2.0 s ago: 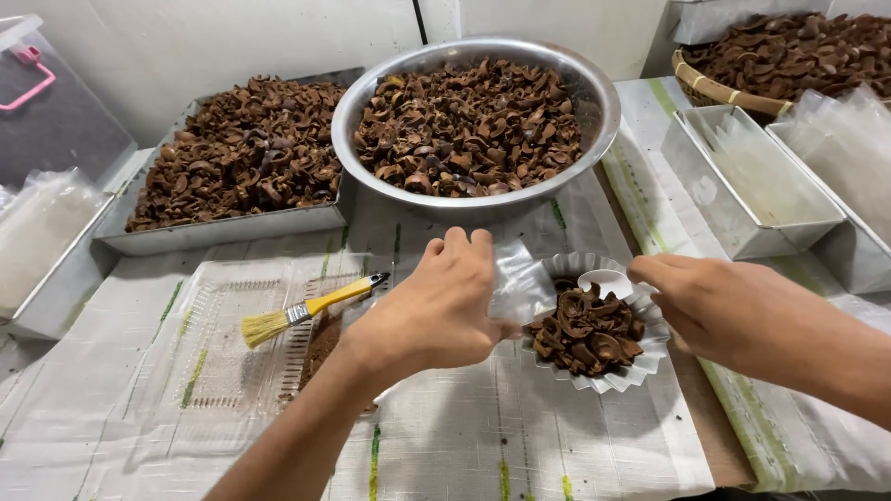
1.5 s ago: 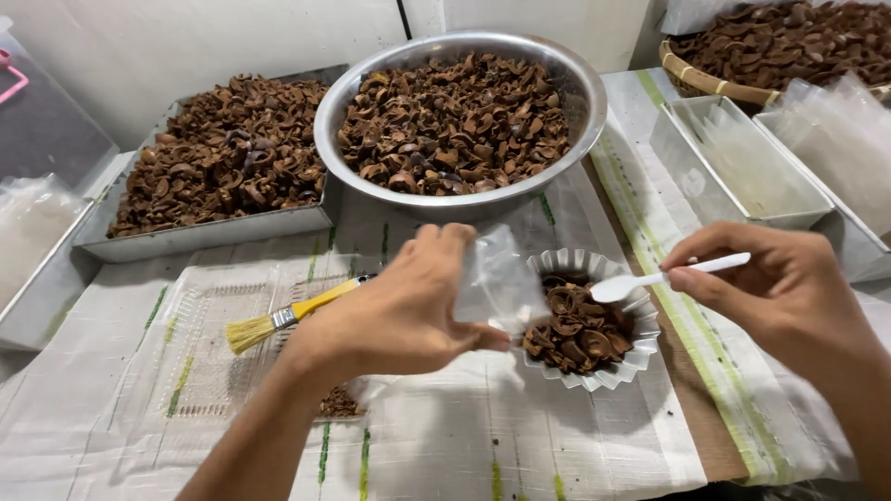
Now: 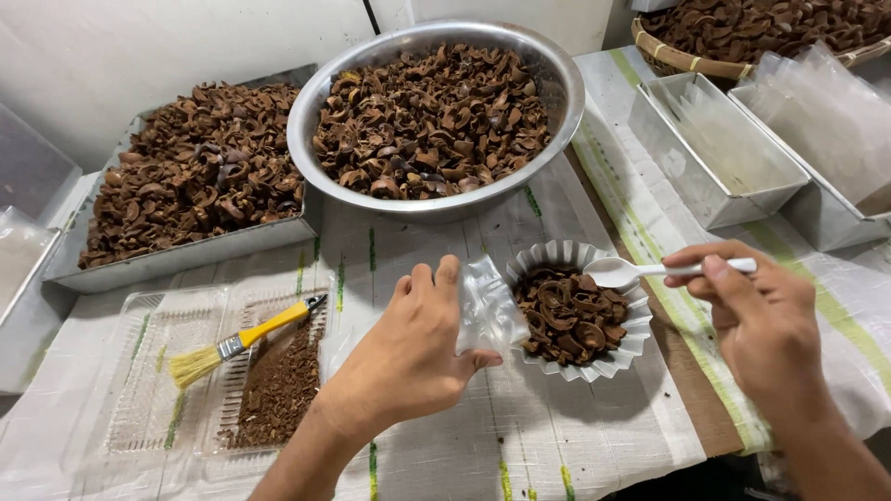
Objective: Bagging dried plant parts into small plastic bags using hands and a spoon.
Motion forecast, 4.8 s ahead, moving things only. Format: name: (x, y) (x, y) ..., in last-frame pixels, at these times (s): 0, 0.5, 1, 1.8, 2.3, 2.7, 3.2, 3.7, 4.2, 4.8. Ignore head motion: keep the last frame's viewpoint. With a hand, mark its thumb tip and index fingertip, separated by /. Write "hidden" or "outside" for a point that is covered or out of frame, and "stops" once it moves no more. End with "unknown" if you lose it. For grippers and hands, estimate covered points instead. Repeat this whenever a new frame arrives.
white plastic spoon: (663, 270) (609, 261) (586, 266) (577, 262) (598, 250) (544, 275) (606, 249) (585, 275) stops
small clear plastic bag: (477, 310) (475, 310) (470, 305) (491, 279) (491, 292) (494, 296) (472, 300) (476, 294) (477, 290) (482, 290)
left hand: (502, 363)/(460, 278) (502, 362)/(459, 284) (494, 351)/(460, 280) (514, 324)/(485, 279) (522, 337)/(484, 292) (521, 344)/(494, 283) (492, 347)/(457, 289) (502, 337)/(458, 288) (506, 333)/(455, 282) (507, 332)/(466, 292)
right hand: (712, 270)/(688, 282) (619, 254)/(611, 266) (613, 279)/(587, 257) (607, 270)/(586, 252) (624, 251)/(607, 238) (588, 268)/(555, 256) (645, 245)/(666, 268) (613, 288)/(590, 270) (618, 282)/(584, 265) (616, 276)/(587, 262)

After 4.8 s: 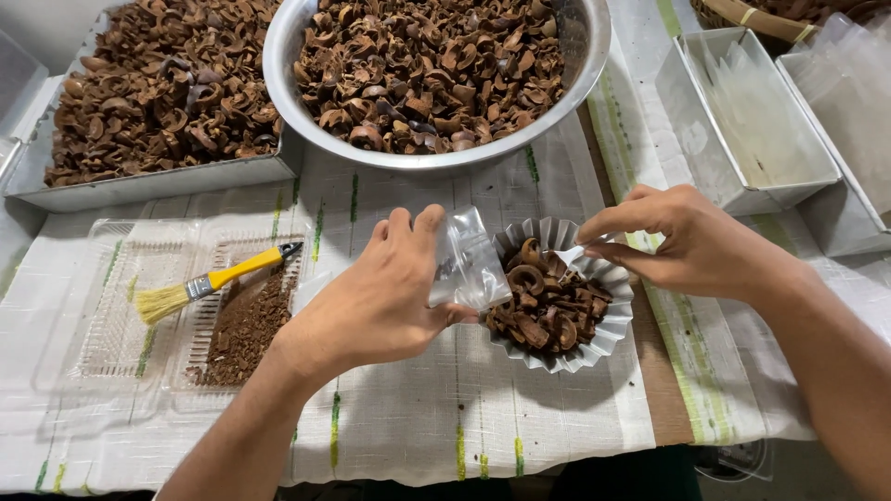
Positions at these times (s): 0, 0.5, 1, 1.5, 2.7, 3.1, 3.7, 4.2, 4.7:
white plastic spoon: (576, 253) (587, 245) (488, 261) (606, 223) (618, 284) (566, 264) (577, 244) (598, 226) (531, 222)
small clear plastic bag: (461, 264) (463, 266) (465, 267) (313, 285) (477, 272) (459, 258) (458, 257) (477, 262) (478, 252)
left hand: (480, 312)/(444, 265) (488, 319)/(444, 270) (493, 322)/(456, 245) (346, 338)/(288, 217) (485, 324)/(451, 237) (486, 307)/(442, 219) (483, 304)/(441, 209) (498, 315)/(460, 222) (503, 302)/(462, 234)
right hand: (606, 263)/(578, 243) (606, 256)/(588, 237) (525, 262)/(506, 248) (639, 234)/(630, 216) (641, 288)/(650, 302) (578, 267)/(567, 271) (592, 256)/(573, 239) (612, 236)/(599, 222) (567, 219)/(570, 231)

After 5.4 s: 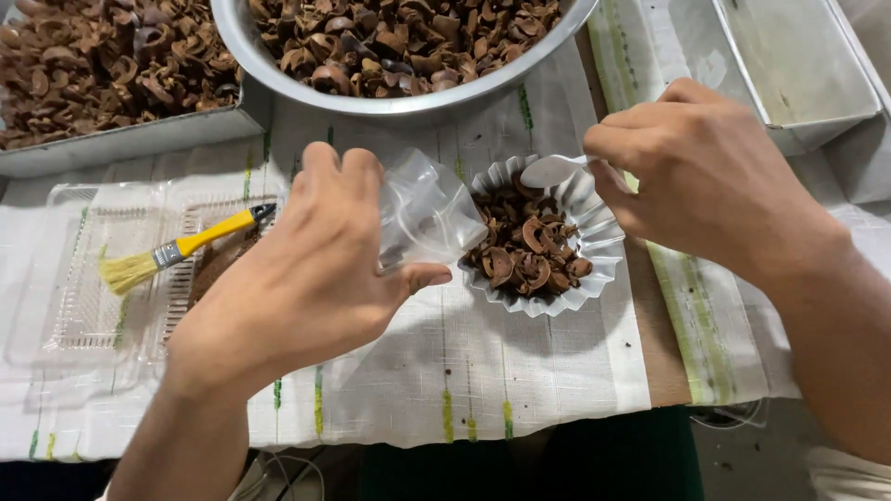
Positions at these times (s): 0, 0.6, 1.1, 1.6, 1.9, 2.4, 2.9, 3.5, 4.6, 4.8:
white plastic spoon: (571, 166) (551, 192) (552, 190) (589, 173) (588, 175) (486, 211) (601, 176) (569, 233) (479, 226) (556, 170)
small clear plastic bag: (418, 216) (446, 221) (440, 214) (438, 216) (440, 221) (452, 233) (449, 227) (457, 228) (453, 237) (452, 235)
left hand: (444, 277)/(379, 236) (462, 280)/(422, 221) (458, 265)/(414, 197) (461, 274)/(412, 184) (461, 282)/(417, 202) (480, 293)/(437, 221) (467, 278)/(426, 218) (479, 284)/(427, 223) (480, 292)/(432, 224) (471, 288)/(426, 220)
right hand: (604, 176)/(615, 179) (582, 203)/(568, 198) (589, 199)/(551, 194) (612, 183)/(586, 173) (619, 190)/(580, 174) (545, 198)/(521, 234) (656, 175)/(670, 219) (590, 254)/(569, 240) (517, 235)/(497, 227) (590, 187)/(578, 168)

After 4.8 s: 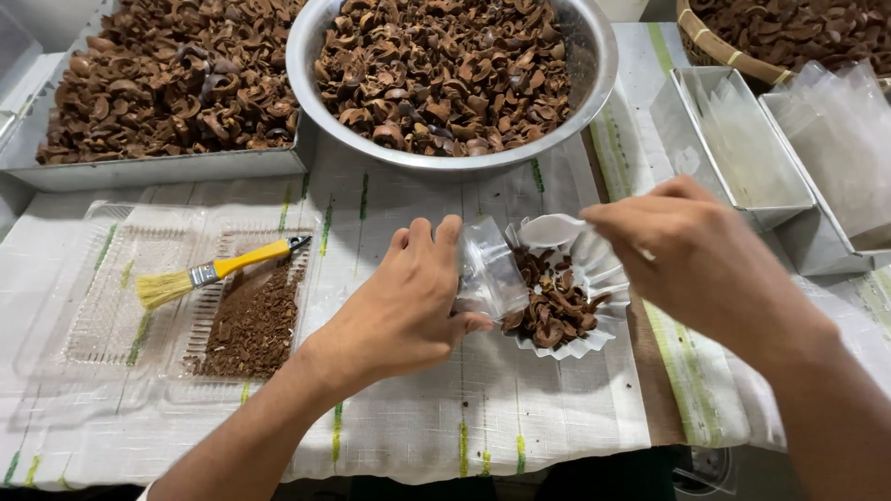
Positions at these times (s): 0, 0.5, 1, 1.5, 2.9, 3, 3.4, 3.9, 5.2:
white plastic spoon: (574, 225) (566, 247) (556, 263) (578, 244) (601, 291) (591, 294) (582, 279) (599, 253) (599, 279)
left hand: (495, 322)/(459, 259) (491, 318)/(456, 262) (490, 312)/(457, 259) (499, 322)/(461, 260) (509, 323)/(471, 255) (512, 325)/(472, 260) (512, 324)/(473, 252) (509, 325)/(473, 239) (503, 319)/(472, 246)
right hand: (603, 241)/(592, 226) (587, 261)/(570, 240) (589, 278)/(551, 256) (618, 258)/(584, 235) (631, 310)/(610, 308) (603, 310)/(590, 307) (610, 296)/(572, 272) (631, 274)/(600, 246) (633, 313)/(612, 277)

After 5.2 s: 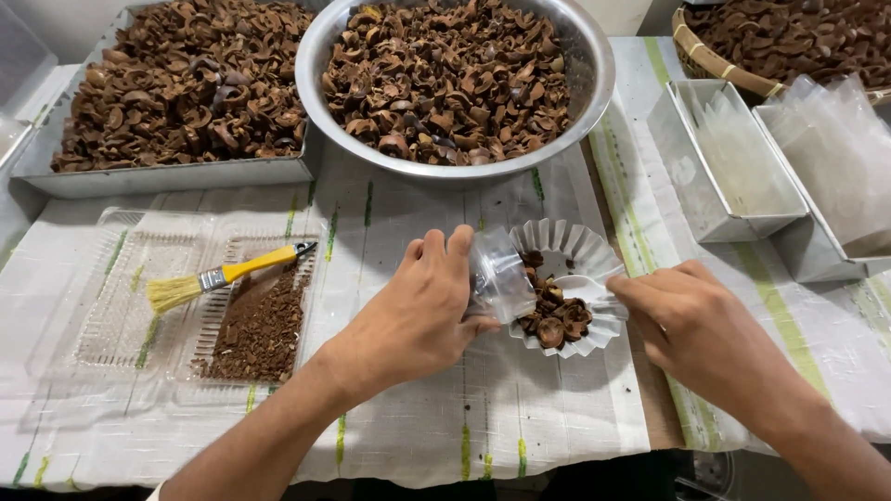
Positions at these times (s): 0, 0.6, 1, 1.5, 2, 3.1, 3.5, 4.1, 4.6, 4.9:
white plastic spoon: (599, 288) (586, 277) (530, 282) (627, 297) (626, 326) (602, 314) (586, 292) (584, 286) (582, 265) (518, 271)
left hand: (505, 326)/(474, 254) (515, 328)/(477, 255) (519, 332)/(479, 245) (507, 337)/(480, 246) (513, 340)/(482, 248) (508, 337)/(483, 249) (520, 336)/(484, 248) stops
right hand: (632, 321)/(611, 286) (619, 299)/(591, 263) (567, 285)/(545, 273) (699, 274)/(699, 313) (666, 300)/(693, 333) (624, 315)/(612, 317) (601, 318)/(583, 291) (608, 309)/(587, 278) (608, 291)/(587, 258) (556, 295)/(529, 274)

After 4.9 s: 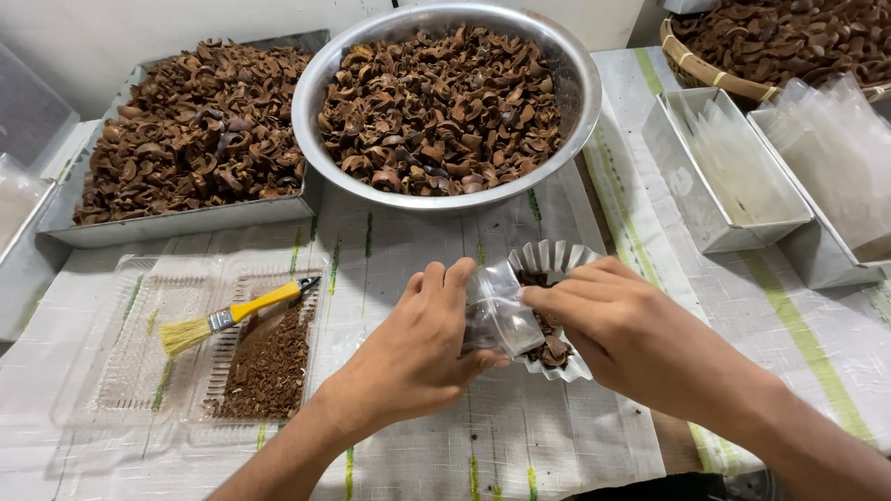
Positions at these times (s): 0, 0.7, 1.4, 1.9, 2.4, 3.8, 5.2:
white plastic spoon: (512, 299) (583, 270) (600, 260) (599, 269) (596, 279) (581, 300) (539, 231)
small clear plastic bag: (494, 312) (487, 306) (489, 305) (488, 305) (489, 303) (486, 298) (470, 279)
left hand: (514, 361)/(475, 281) (499, 354)/(468, 274) (501, 352)/(467, 266) (500, 353)/(469, 273) (499, 352)/(470, 273) (503, 346)/(464, 265) (500, 328)/(429, 233)
right hand: (552, 321)/(523, 302) (650, 297)/(600, 261) (660, 301)/(613, 254) (656, 310)/(611, 264) (636, 329)/(611, 269) (614, 318)/(573, 286) (592, 235)/(560, 227)

